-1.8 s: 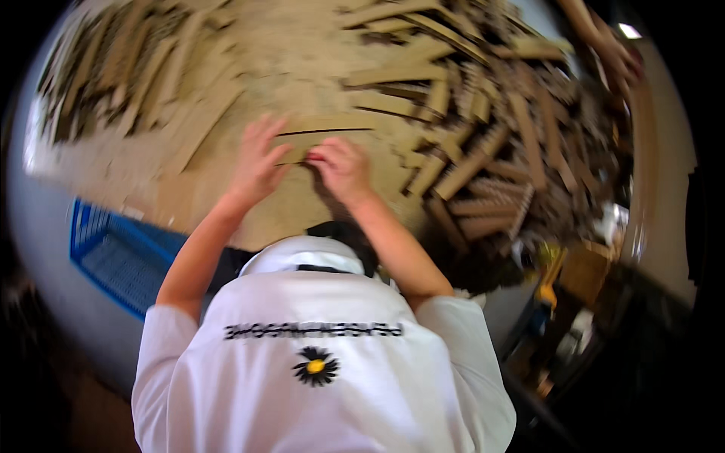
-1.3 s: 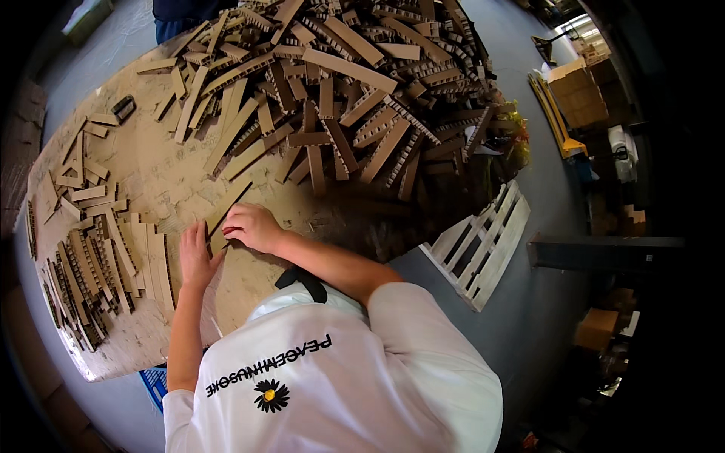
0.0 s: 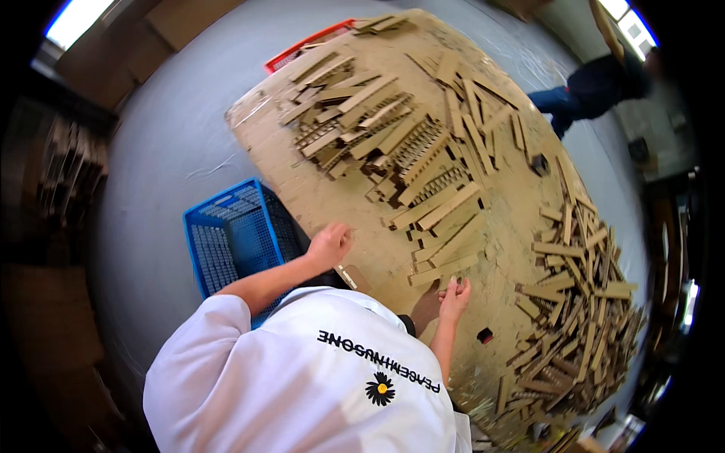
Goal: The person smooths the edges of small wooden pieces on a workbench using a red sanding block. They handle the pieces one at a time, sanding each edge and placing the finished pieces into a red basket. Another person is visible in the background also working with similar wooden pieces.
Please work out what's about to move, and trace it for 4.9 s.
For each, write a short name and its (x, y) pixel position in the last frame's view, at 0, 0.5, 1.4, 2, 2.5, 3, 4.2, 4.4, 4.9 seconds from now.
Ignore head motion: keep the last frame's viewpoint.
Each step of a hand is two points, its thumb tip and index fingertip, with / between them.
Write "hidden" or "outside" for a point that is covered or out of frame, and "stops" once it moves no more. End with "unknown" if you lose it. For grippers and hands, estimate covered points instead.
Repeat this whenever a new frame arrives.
bunch of brown strips: (379, 142) (379, 142) (368, 134) (367, 135) (352, 99) (341, 81) (287, 74) (291, 75) (287, 61)
left hand: (351, 244)/(350, 234) (293, 135)/(268, 126) (341, 86)/(328, 87) (345, 83)/(359, 96) (326, 57)/(338, 71) (317, 51)/(324, 57) (278, 86)/(275, 59) (285, 65)/(282, 41) (273, 59)/(256, 36)
right hand: (455, 279)/(465, 278) (450, 240)/(470, 250) (440, 185)/(458, 214) (446, 166)/(441, 175) (406, 130)/(414, 154) (392, 103)/(401, 109) (300, 83)/(340, 65) (308, 62)/(338, 45) (323, 54)/(356, 47)

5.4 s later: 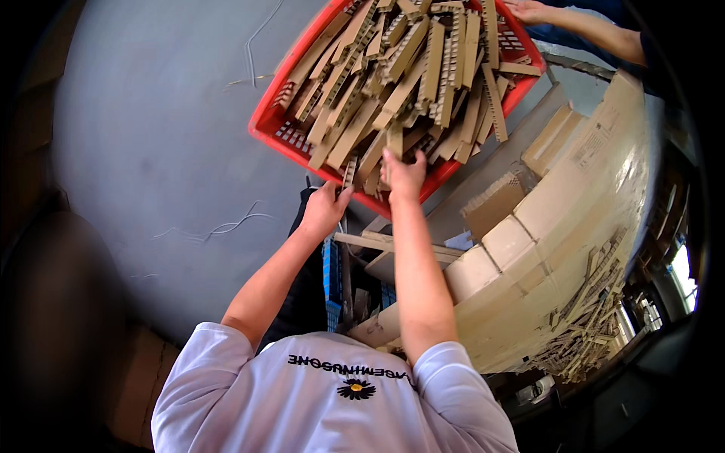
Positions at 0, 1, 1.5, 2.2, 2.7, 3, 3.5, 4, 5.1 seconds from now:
red plastic basket: (397, 85) (393, 82) (407, 74) (406, 65) (400, 73) (394, 68) (380, 70) (368, 80) (351, 89)
left hand: (350, 190)/(337, 193) (262, 124)/(252, 127) (272, 124)/(267, 121) (273, 107)/(267, 110) (264, 126)/(259, 127) (265, 122)/(259, 125) (254, 129)/(246, 129) (261, 123)/(252, 119) (254, 135)/(248, 133)
right hand: (383, 150)/(414, 149) (421, 190)/(425, 194) (443, 178)/(449, 178) (441, 162)/(446, 167) (428, 179)/(433, 184) (427, 177)/(433, 178) (416, 172)/(423, 174) (419, 164)/(430, 166) (415, 175)/(428, 176)

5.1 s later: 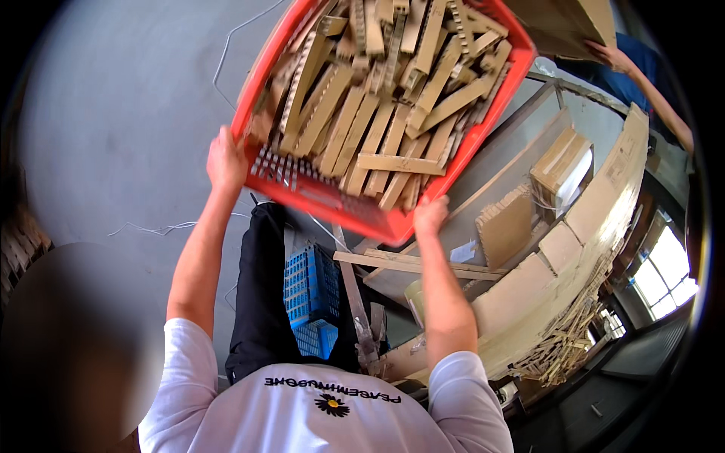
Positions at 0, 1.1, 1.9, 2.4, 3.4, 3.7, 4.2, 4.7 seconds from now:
red plastic basket: (379, 102) (369, 101) (437, 92) stops
brown strip: hidden hidden (258, 185) (280, 170) (400, 99) hidden hidden hidden
left hand: (238, 141)/(230, 139) (216, 147)/(208, 139) (268, 205)/(264, 198) (256, 198)/(254, 192) (377, 125)/(392, 103) (450, 251)/(466, 240) (461, 250)/(481, 244) (459, 256)/(478, 250)
right hand: (422, 198)/(436, 200) (391, 201)/(399, 204) (504, 247)/(505, 238) (523, 265)/(524, 254) (468, 189)/(473, 187) (485, 322)/(493, 321) (458, 368)/(459, 369) (456, 369)/(459, 370)

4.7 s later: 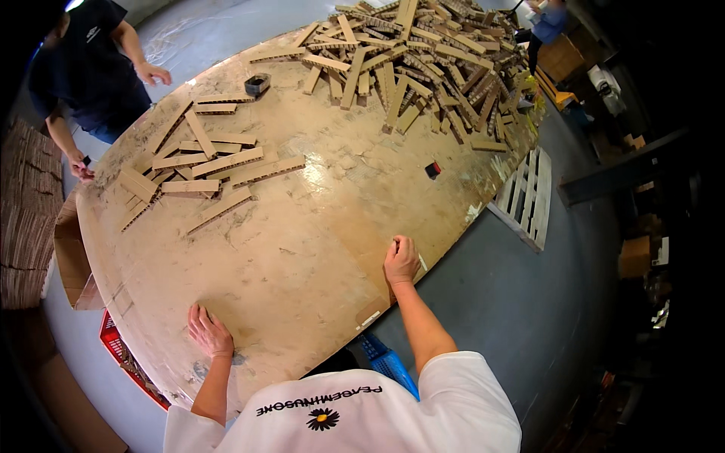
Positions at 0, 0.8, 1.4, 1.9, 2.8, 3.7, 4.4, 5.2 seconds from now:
red and black sanding block: (433, 170) (433, 170) (433, 170) (433, 170) (433, 170) (521, 129) (456, 123) (488, 166)
brown strip: (488, 145) (488, 145) (481, 154) (473, 166) hidden hidden hidden hidden
brown strip: hidden hidden (522, 96) (501, 95) (450, 146) hidden hidden hidden
brown strip: hidden hidden hidden hidden hidden hidden (393, 146) (390, 172)
brown strip: hidden hidden hidden hidden hidden hidden (371, 154) (373, 184)
left hand: (213, 317)/(201, 306) (293, 252)/(281, 233) (419, 204)/(409, 168) (424, 202)/(414, 168) (400, 206)/(390, 181) (492, 172)/(494, 145) (424, 166)/(417, 160) (236, 181)/(236, 165)
right hand: (393, 245)/(396, 240) (490, 173)/(499, 161) (503, 135)/(503, 133) (492, 109)/(498, 111) (442, 174)/(439, 166) (515, 135)/(512, 132) (448, 126)/(445, 127) (484, 173)/(486, 168)

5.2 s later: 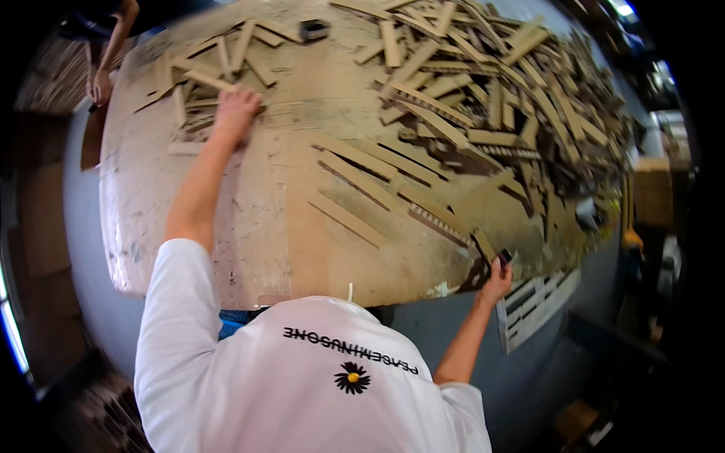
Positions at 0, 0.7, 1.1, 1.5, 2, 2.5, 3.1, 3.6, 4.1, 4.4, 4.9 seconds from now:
red and black sanding block: (504, 257) (428, 221) (423, 227) (404, 231) (386, 229) (386, 227) (384, 228) (390, 223) (391, 208) stops
brown strip: (357, 183) (357, 183) (379, 220) (367, 228) (360, 220) (363, 219) (361, 219) (363, 217) stops
brown strip: (357, 159) (357, 159) (357, 159) (357, 159) (357, 159) (357, 159) (357, 159) (357, 159) (370, 190) stops
brown strip: (347, 220) (306, 183) (296, 193) stops
left hand: (249, 111)/(257, 97) (298, 201)/(317, 177) (359, 220)/(366, 212) (360, 229)/(369, 210) (361, 226)/(366, 211) (361, 225)/(367, 211) (358, 231)/(363, 212) (360, 226)/(365, 209) (354, 200)/(361, 183) stops
right hand: (498, 259)/(504, 255) (419, 227)/(425, 217) (422, 236)/(427, 227) (406, 233)/(409, 226) (390, 229)/(392, 224) (386, 230)/(390, 223) (383, 231)/(386, 225) (390, 221)/(394, 216) (390, 207)/(394, 203) stops

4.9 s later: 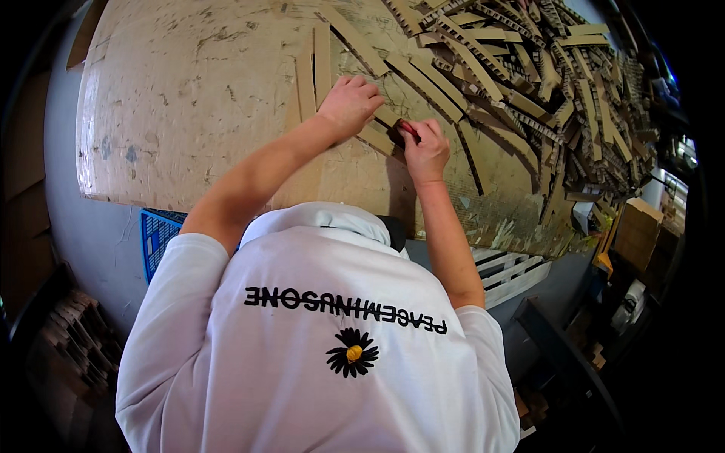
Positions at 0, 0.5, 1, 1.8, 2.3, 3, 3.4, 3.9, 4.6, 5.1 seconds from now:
red and black sanding block: (406, 128) (403, 124) (481, 164) (475, 165) (477, 167) (422, 95) (403, 82) (393, 111) (384, 121) (386, 120)
brown strip: (375, 138) (375, 138) (375, 138) (375, 138) (375, 138) (395, 205) (155, 62) stops
brown strip: (384, 114) (385, 116) (451, 175) (451, 175) (451, 175) (395, 187) (172, 76) stops
brown strip: (471, 156) (471, 156) (471, 148) (468, 153) (468, 155) (401, 161) (200, 80) stops
brown strip: (424, 88) (424, 88) (424, 88) (424, 88) (424, 88) (424, 88) (424, 88) (365, 120) (360, 123) (344, 125)
brown strip: (305, 86) (305, 86) (305, 86) (305, 86) (305, 86) (305, 86) (305, 86) (305, 86) (305, 86) (289, 77)
left hand: (371, 116)/(380, 103) (362, 138)/(387, 110) (432, 157)/(442, 150) (429, 157)/(447, 148) (434, 157)/(448, 149) (355, 191)/(375, 163) (250, 97)/(228, 70) (339, 138)/(356, 119) (343, 140)/(356, 118) (308, 107)/(304, 95)
right hand: (402, 131)/(406, 127) (404, 127)/(408, 124) (478, 166)/(483, 164) (472, 164)/(475, 165) (474, 167)/(478, 166) (417, 98)/(422, 91) (402, 88)/(404, 80) (397, 116)/(397, 107) (388, 125)/(388, 119) (390, 125)/(389, 119)

